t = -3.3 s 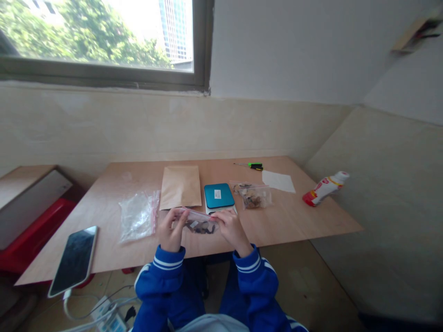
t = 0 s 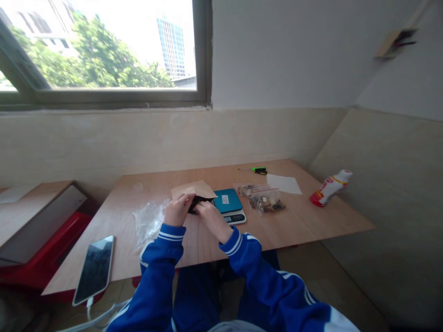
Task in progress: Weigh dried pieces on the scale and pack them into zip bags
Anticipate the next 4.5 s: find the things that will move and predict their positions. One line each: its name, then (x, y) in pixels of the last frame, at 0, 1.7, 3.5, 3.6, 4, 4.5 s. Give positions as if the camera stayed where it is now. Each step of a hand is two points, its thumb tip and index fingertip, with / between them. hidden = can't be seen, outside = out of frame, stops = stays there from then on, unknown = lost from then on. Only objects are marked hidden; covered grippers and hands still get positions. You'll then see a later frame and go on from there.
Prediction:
left hand: (192, 199)/(196, 196) (195, 203)/(196, 203) (194, 208)/(195, 206) (195, 207)/(196, 206) (191, 200)/(192, 200) (186, 201)/(187, 201)

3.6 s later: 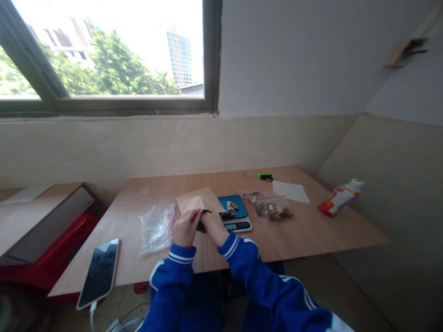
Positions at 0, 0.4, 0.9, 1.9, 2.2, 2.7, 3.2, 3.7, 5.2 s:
clear zip bag filled with dried pieces: (276, 210) (276, 210) (276, 210) (263, 196) (266, 198) stops
left hand: (200, 212)/(201, 211) (196, 206)/(197, 205) (192, 206)/(192, 206) (191, 207)/(192, 207) (194, 208)/(194, 208) (198, 208)/(198, 207) (200, 217)/(200, 215) (196, 210)/(196, 209) (199, 201)/(198, 202)

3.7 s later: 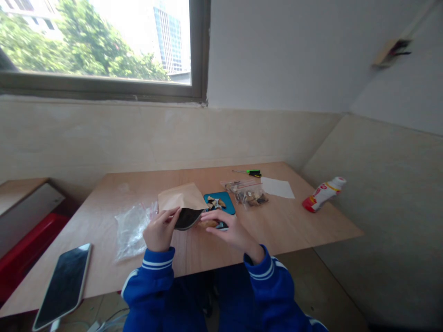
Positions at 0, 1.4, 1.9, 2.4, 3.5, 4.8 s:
left hand: (179, 211)/(179, 209) (182, 201)/(181, 201) (185, 218)/(185, 216) (185, 219)/(186, 217) (178, 209)/(178, 207) (184, 223)/(184, 219)
right hand: (209, 225)/(203, 216) (200, 210)/(184, 216) (183, 218)/(170, 210) (185, 219)/(180, 216) (239, 213)/(235, 206) unknown

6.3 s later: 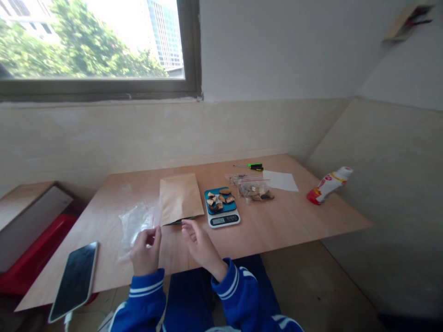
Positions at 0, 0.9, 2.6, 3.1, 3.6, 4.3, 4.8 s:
clear zip bag with red seal: (140, 228) (182, 210) (204, 210) (197, 214) (190, 218) (195, 221) (192, 224)
bunch of brown and pale dried pieces: (219, 200) (219, 200) (217, 196) (216, 200) (214, 202) (202, 210) (193, 223)
left hand: (160, 229)/(158, 233) (191, 230)/(192, 223) (195, 209)/(192, 217) unknown
right hand: (183, 230)/(182, 222) (191, 223)/(195, 226) (229, 193)/(224, 189) (218, 195)/(210, 190) (211, 207)/(209, 200) (203, 203)/(204, 191) (213, 203)/(212, 194)

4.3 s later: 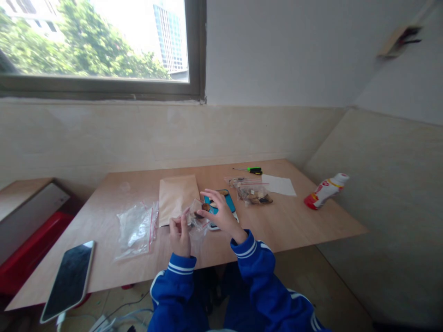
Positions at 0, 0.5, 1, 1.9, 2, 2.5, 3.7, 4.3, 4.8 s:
clear zip bag with red seal: (195, 221) (191, 225) (191, 221) (191, 223) (190, 223) (200, 223) (215, 249) (214, 254) (214, 250)
bunch of brown and pale dried pieces: (202, 211) (193, 224) (192, 222) (192, 224) (191, 225) (201, 231) (215, 256) (213, 263) (215, 257)
left hand: (184, 217)/(185, 221) (178, 218)/(180, 221) (178, 217)/(180, 222) (176, 220)/(178, 224) (173, 220)/(174, 225) (184, 229)/(194, 220) (191, 226)/(192, 228) (184, 238)/(186, 241) (184, 234)/(184, 237)
right hand: (204, 204)/(204, 192) (212, 204)/(212, 196) (217, 190)/(214, 183) (219, 195)/(216, 188) (218, 208)/(216, 198) (208, 224)/(207, 211) (244, 232)/(230, 241) (246, 232)/(237, 230) (245, 227)/(239, 229)

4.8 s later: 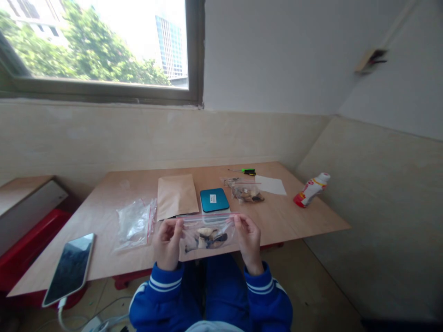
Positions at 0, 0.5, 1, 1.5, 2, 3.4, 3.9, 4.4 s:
clear zip bag with red seal: (208, 235) (208, 228) (206, 225) (205, 217) (204, 221) (208, 227) (205, 229) (200, 227)
bunch of brown and pale dried pieces: (208, 239) (209, 231) (206, 228) (205, 220) (205, 224) (208, 231) (205, 234) (202, 232)
left hand: (182, 221)/(181, 225) (182, 217)/(185, 221) (191, 217)/(190, 217) (197, 211)/(195, 212) (198, 216)/(196, 215) (198, 216)/(200, 221) (190, 214)/(190, 223) (179, 213)/(183, 221)
right hand: (235, 216)/(231, 219) (226, 216)/(225, 217) (221, 216)/(220, 217) (216, 214)/(216, 215) (215, 217)/(210, 218) (209, 217)/(207, 223) (214, 219)/(210, 224) (216, 217)/(212, 226)

